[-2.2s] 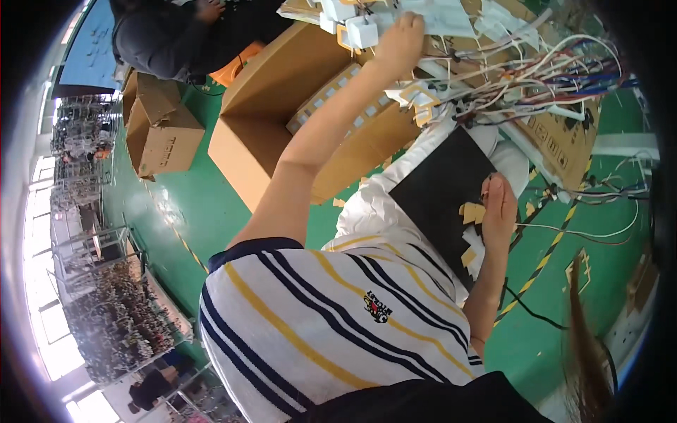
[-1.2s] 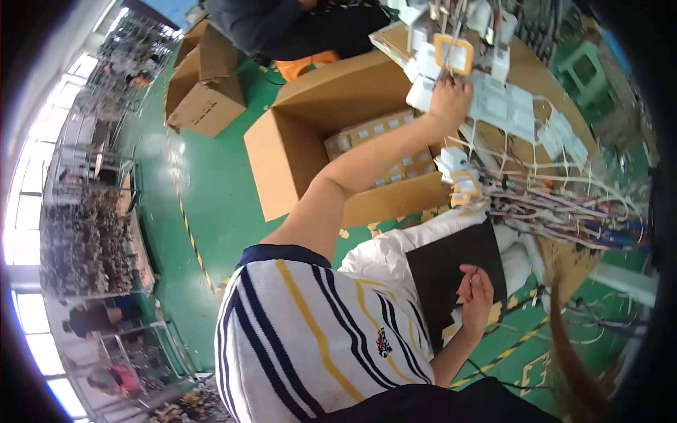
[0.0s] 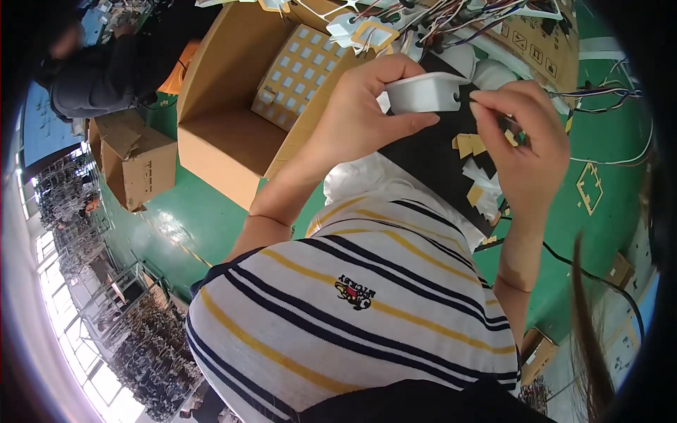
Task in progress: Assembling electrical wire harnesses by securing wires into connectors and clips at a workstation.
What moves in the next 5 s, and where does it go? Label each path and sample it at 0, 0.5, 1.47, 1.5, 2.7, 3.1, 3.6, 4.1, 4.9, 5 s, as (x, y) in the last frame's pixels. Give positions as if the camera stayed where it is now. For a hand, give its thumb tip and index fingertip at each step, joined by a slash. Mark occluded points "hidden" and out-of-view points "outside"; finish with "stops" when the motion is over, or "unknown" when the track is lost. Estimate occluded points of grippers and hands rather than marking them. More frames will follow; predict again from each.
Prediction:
white plastic housing with yellow rim: (425, 92) (464, 131) hidden hidden hidden hidden hidden hidden (561, 157) (565, 165)
white and brown wire harness: (598, 162) (590, 156) (496, 126) (495, 130) (481, 150) (488, 141) (494, 134) (521, 139) (497, 135) (505, 143)
left hand: (433, 122)/(429, 94) (442, 152)/(456, 136) (480, 124)/(491, 111) (480, 126)/(491, 113) (469, 90)/(516, 157) (480, 125)/(513, 154) (473, 117)/(498, 141) (509, 139)/(511, 133) (516, 134)/(509, 138) (522, 141)/(515, 145)
right hand: (484, 106)/(485, 94) (488, 127)/(488, 121) (508, 130)/(507, 131) (506, 132)/(506, 133) (495, 153)/(498, 153) (490, 145)/(495, 146) (531, 152)/(527, 146) (527, 148)/(532, 148) (485, 164)/(489, 165) (487, 169)/(491, 172)

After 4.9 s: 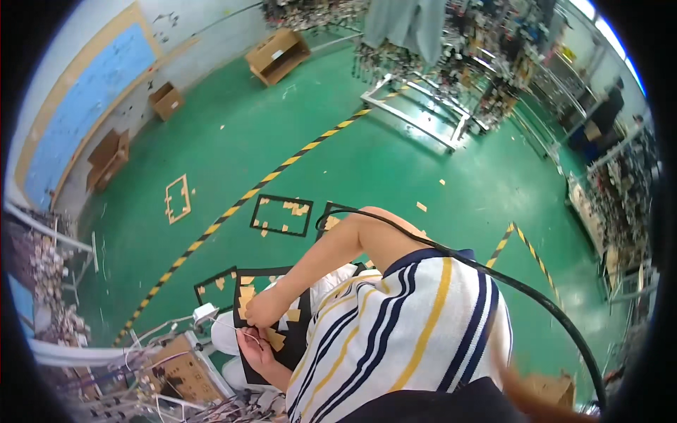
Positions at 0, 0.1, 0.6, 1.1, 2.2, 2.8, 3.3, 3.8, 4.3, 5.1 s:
white plastic housing with yellow rim: (205, 314) (203, 310) (203, 314) (204, 320) (223, 344) (228, 368) hidden hidden hidden (237, 332)
white and brown wire harness: (252, 337) (248, 332) (235, 320) (243, 330) (257, 359) (239, 377) (254, 388) (227, 358) (200, 323) (180, 270)
black foam tape piece: hidden hidden hidden hidden (241, 343) (245, 378) (246, 378) hidden hidden hidden
left hand: (237, 331)/(243, 331) (234, 325)/(240, 326) (232, 322)/(237, 322) (235, 329)/(241, 331) (257, 348)/(257, 348) (257, 377)/(261, 381) (253, 381)/(245, 386) (272, 375)/(264, 374) (230, 312)/(229, 296) (238, 321)/(234, 311)
right hand: (268, 322)/(266, 318) (268, 320)/(266, 315) (264, 318)/(261, 314) (271, 307)/(263, 304) (245, 342)/(221, 326) (242, 371)/(224, 376) (252, 370)/(238, 382) (269, 370)/(264, 368) (261, 364)/(259, 362) (193, 281)/(198, 289)

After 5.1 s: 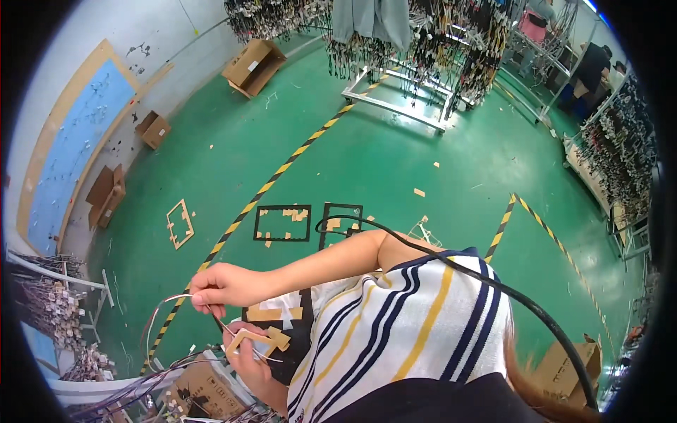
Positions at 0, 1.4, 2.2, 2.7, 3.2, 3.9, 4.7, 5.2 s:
white plastic housing with yellow rim: (250, 347) (286, 358) (283, 364) (253, 388) (252, 387) (251, 389) outside (322, 406)
white and brown wire harness: (185, 296) (241, 355) (231, 359) (257, 384) (259, 381) (210, 380) (274, 417) (273, 399)
left hand: (249, 337)/(244, 328) (283, 356)/(269, 340) (271, 363)/(261, 362) (248, 395)/(240, 393) (246, 396)/(239, 395) (267, 373)/(241, 399) outside (330, 401)/(305, 396)
right hand: (198, 305)/(204, 311) (260, 359)/(252, 362) (249, 372)/(249, 374) (273, 377)/(253, 374) (267, 372)/(265, 373) (249, 383)/(247, 384) (286, 407)/(267, 407) (240, 389)/(254, 402)

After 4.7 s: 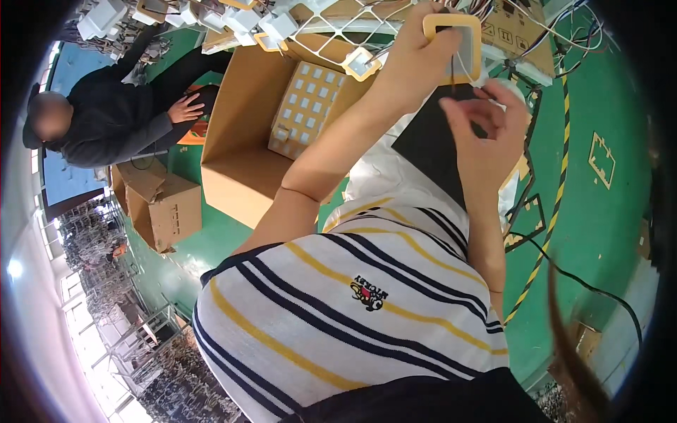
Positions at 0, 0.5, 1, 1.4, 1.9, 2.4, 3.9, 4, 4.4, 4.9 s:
white plastic housing with yellow rim: (453, 48) (412, 129) (448, 172) (335, 140) hidden hidden hidden hidden hidden hidden
white and brown wire harness: (458, 66) (482, 105) (334, 133) (254, 9) (626, 97) (491, 94) hidden hidden hidden hidden
white plastic housing with yellow rim: hidden hidden hidden hidden hidden hidden hidden (371, 6) (319, 39) (415, 112)
left hand: (454, 33)/(459, 24) (410, 152)/(440, 126) (438, 40)/(451, 58) outside (615, 109)/(611, 100) (406, 127)/(409, 126) (375, 2)/outside (359, 0)/(347, 1) (339, 36)/(322, 29) (369, 105)/(352, 86)
right hand: (457, 101)/(481, 85) (530, 99)/(500, 81) (457, 127)/(465, 115) unknown

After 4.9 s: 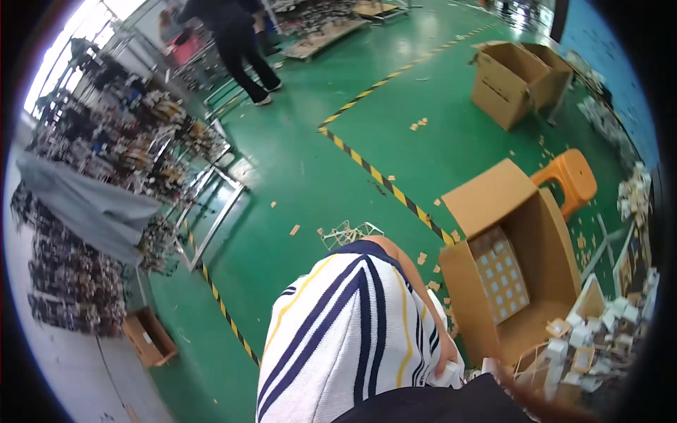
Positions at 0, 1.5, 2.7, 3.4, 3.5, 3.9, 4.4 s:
white plastic housing with yellow rim: (450, 375) hidden (472, 360) (511, 231) (539, 303) (522, 378) (501, 408)
right hand: (504, 379)/(509, 376) (503, 365)/(505, 361) (485, 397)/(488, 395) (489, 397)/(490, 394) (481, 418)/(481, 415) outside outside

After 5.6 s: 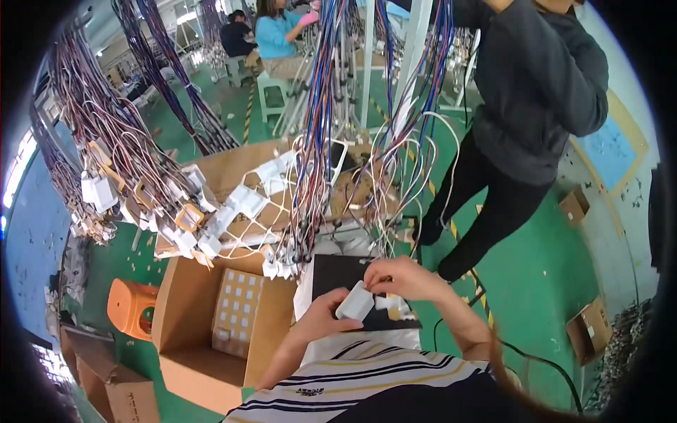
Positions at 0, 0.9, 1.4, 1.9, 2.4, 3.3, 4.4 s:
white plastic housing with yellow rim: (355, 302) (384, 319) (375, 286) (367, 256) (375, 300) hidden hidden
white and brown wire harness: (423, 227) (417, 269) (375, 252) (353, 280) (352, 289) (352, 292) (379, 235)
left hand: (361, 327)/(357, 306) (373, 347)/(392, 317) (363, 320)/(368, 311) (350, 288)/(348, 280) (342, 295)/(342, 286) (338, 291)/(341, 289) (256, 210)/(241, 201)
right hand: (374, 292)/(370, 283) (431, 142)/(445, 129) (359, 331)/(336, 287) (359, 285)/(353, 271) (361, 286)/(359, 283) (358, 290)/(358, 293) (359, 266)/(359, 269)

